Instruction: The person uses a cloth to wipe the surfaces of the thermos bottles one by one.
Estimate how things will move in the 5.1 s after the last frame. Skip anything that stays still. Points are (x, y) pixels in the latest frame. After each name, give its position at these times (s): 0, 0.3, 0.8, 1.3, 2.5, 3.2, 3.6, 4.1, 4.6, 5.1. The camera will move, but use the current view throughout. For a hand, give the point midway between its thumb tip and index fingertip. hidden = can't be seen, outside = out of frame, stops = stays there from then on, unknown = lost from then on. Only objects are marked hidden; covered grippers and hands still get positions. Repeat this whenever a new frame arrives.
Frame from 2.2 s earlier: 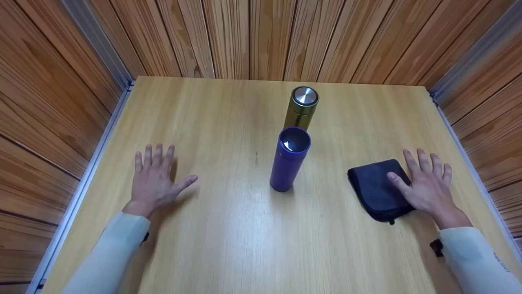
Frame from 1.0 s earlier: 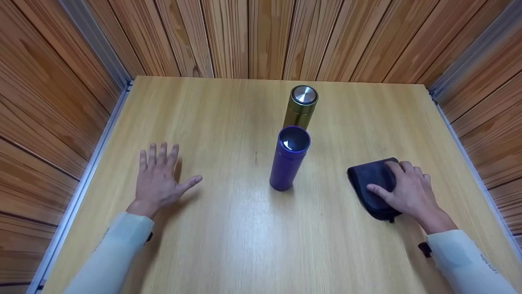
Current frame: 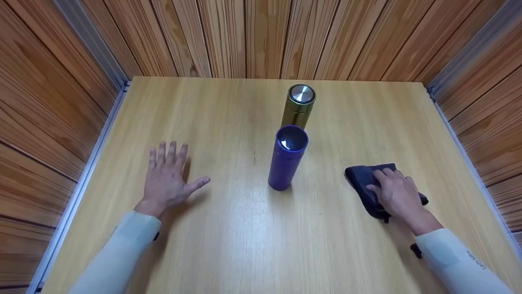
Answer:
dark gray and green cloth: (375, 189) (375, 189) (374, 186) (365, 186) (357, 188) (354, 186) (353, 186) (352, 187) (348, 184) (328, 181)
right hand: (375, 181) (377, 182) (378, 177) (373, 180) (364, 182) (362, 181) (361, 181) (360, 181) (357, 178) (338, 173)

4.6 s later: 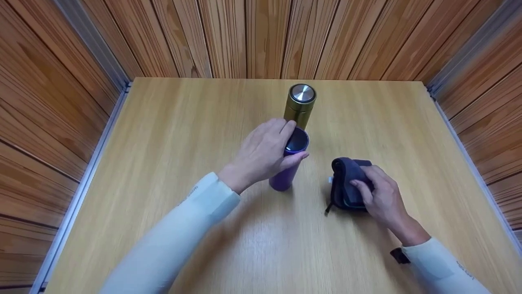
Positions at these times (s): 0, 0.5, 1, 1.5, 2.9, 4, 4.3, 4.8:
dark gray and green cloth: (349, 183) (329, 180) (302, 176) (299, 175) (297, 178) (296, 177) (299, 178) (289, 187)
right hand: (358, 177) (339, 172) (313, 163) (306, 157) (307, 157) (305, 156) (308, 155) (298, 169)

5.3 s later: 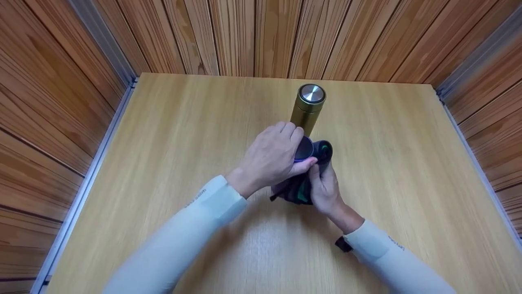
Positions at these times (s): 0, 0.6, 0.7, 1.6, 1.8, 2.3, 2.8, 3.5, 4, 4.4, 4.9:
dark gray and green cloth: (305, 180) (306, 179) (300, 183) (291, 186) (292, 185) (294, 199) (289, 194) (289, 194) (296, 193) (299, 182) (314, 167)
right hand: (314, 158) (315, 157) (309, 162) (298, 173) (299, 174) (300, 177) (294, 180) (296, 183) (307, 180) (304, 171) (314, 157)

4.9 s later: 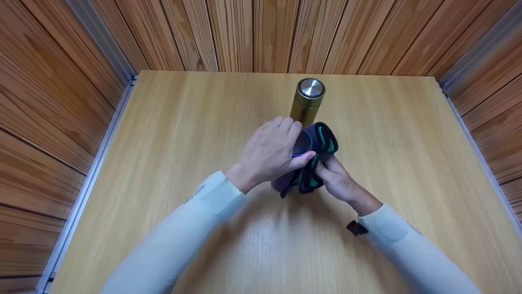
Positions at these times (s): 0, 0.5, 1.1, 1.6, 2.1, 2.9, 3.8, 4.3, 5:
dark gray and green cloth: (314, 163) (313, 163) (312, 163) (316, 152) (312, 161) (313, 152) (312, 162) (310, 170) (307, 180)

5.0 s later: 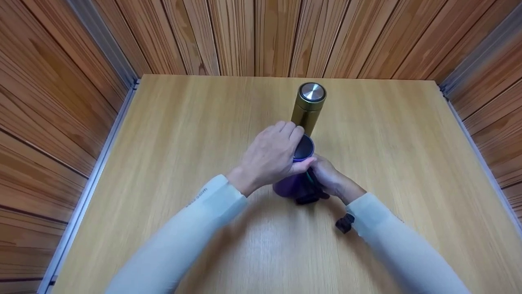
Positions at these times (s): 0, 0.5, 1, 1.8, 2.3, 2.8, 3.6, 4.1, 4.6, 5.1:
dark gray and green cloth: (308, 184) (312, 180) (311, 184) (301, 189) (307, 188) (314, 175) (316, 173) (312, 173) (311, 176) (307, 177)
purple thermos bottle: (293, 166) (293, 166) (293, 166) (296, 164) (301, 160) stops
right hand: (301, 157) (305, 159) (307, 159) (308, 172) (310, 174) (308, 163) (314, 163) (306, 160) (310, 166) (300, 164)

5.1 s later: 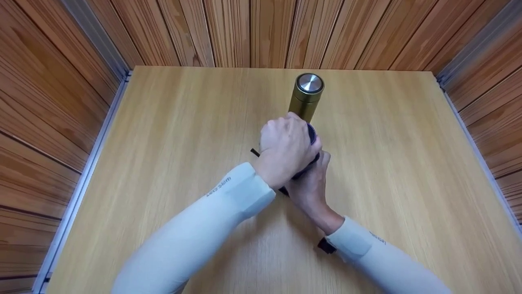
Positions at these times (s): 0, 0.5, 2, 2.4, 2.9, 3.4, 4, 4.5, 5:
dark gray and green cloth: (304, 170) (301, 178) (298, 177) (292, 187) (290, 185) (290, 190) (301, 177) (313, 164) (331, 144)
right hand: (298, 157) (302, 166) (293, 166) (295, 173) (288, 167) (293, 173) (305, 164) (316, 152) (332, 140)

